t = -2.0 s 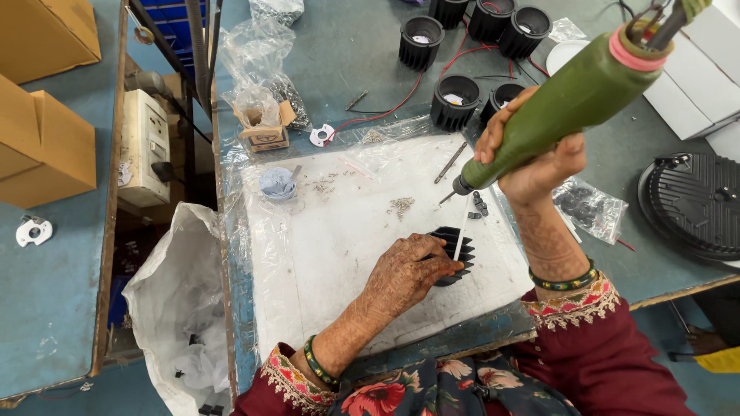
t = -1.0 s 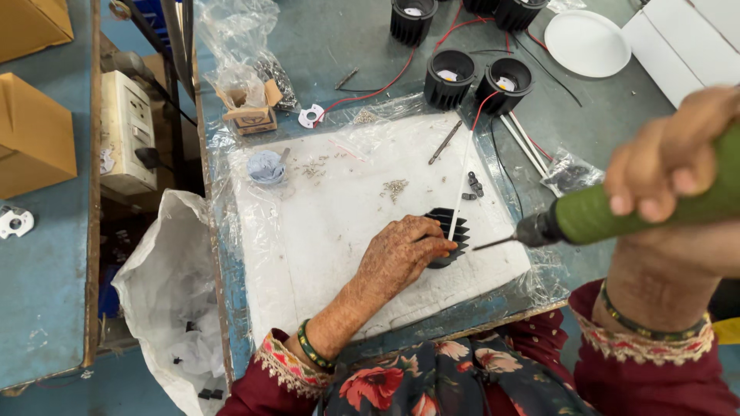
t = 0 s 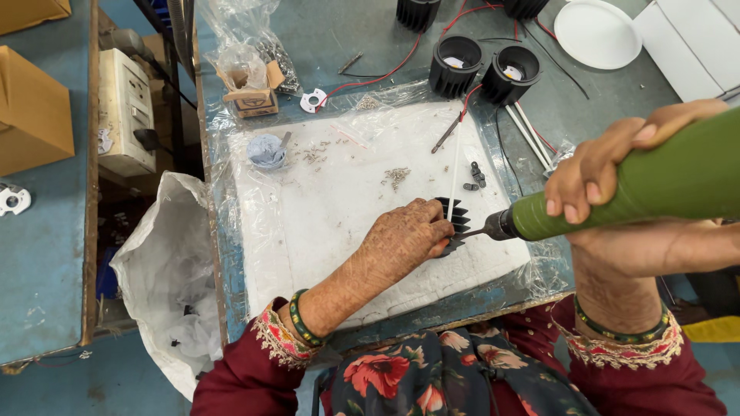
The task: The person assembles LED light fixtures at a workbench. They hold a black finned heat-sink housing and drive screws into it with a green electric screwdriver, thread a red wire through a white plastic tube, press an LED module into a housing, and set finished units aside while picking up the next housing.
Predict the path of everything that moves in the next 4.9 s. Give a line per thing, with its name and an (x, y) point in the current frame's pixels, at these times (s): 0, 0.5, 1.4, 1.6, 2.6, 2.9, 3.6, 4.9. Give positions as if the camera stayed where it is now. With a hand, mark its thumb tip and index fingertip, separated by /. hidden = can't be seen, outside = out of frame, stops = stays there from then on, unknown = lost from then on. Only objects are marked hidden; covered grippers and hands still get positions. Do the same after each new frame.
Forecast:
green electric screwdriver: (634, 188) (633, 193) (632, 211) (635, 222) (639, 230) (639, 234) (639, 236) (638, 225)
right hand: outside/(634, 170) outside/(647, 159) outside/(667, 173) (724, 219)/(667, 188) (709, 219)/(662, 209) (707, 236)/(695, 204) (713, 231)/(675, 221) (709, 203)/(655, 204)

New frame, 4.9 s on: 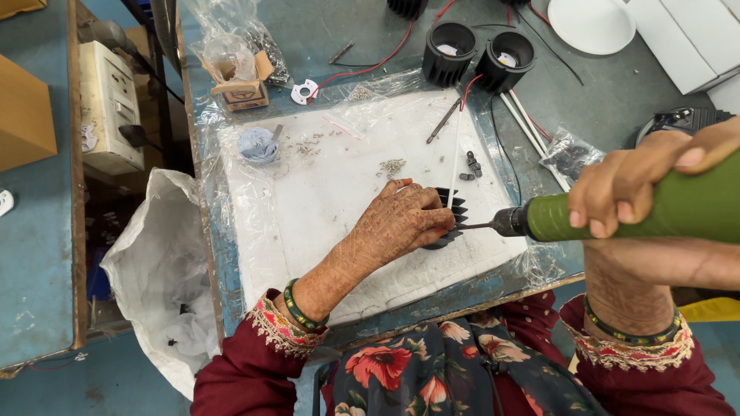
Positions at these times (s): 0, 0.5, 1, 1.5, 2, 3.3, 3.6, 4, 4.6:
green electric screwdriver: (636, 210) (639, 208) (640, 205) (636, 207) (627, 200) (604, 172) (619, 186) (638, 195) (643, 155)
right hand: (707, 187)/(653, 189) (719, 188)/(666, 182) (717, 186)/(655, 188) (710, 175)/(645, 197) outside/(649, 167) (727, 207)/(580, 145) outside/(627, 152) outside/(668, 152) outside/(672, 114)

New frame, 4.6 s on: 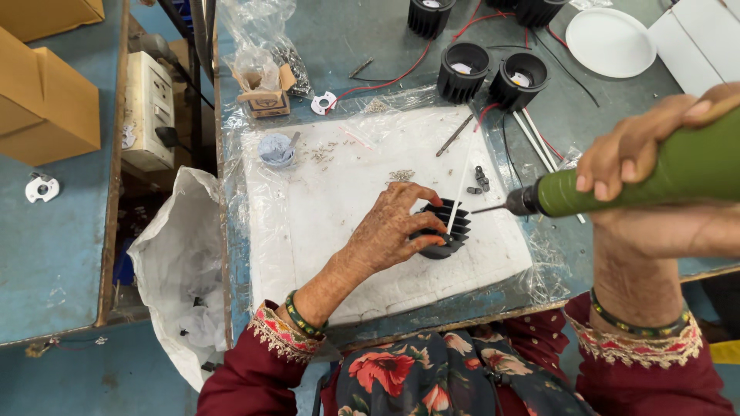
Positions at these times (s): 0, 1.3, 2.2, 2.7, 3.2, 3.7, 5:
green electric screwdriver: (642, 176) (547, 88) (570, 99) (601, 196) (605, 196) (605, 202) (609, 203)
right hand: outside/(672, 137) (566, 116)/(500, 98) (630, 100)/(552, 87) (661, 181)/(636, 163) (689, 182)/(630, 169) (669, 174)/(636, 190) (678, 184)/(650, 176)

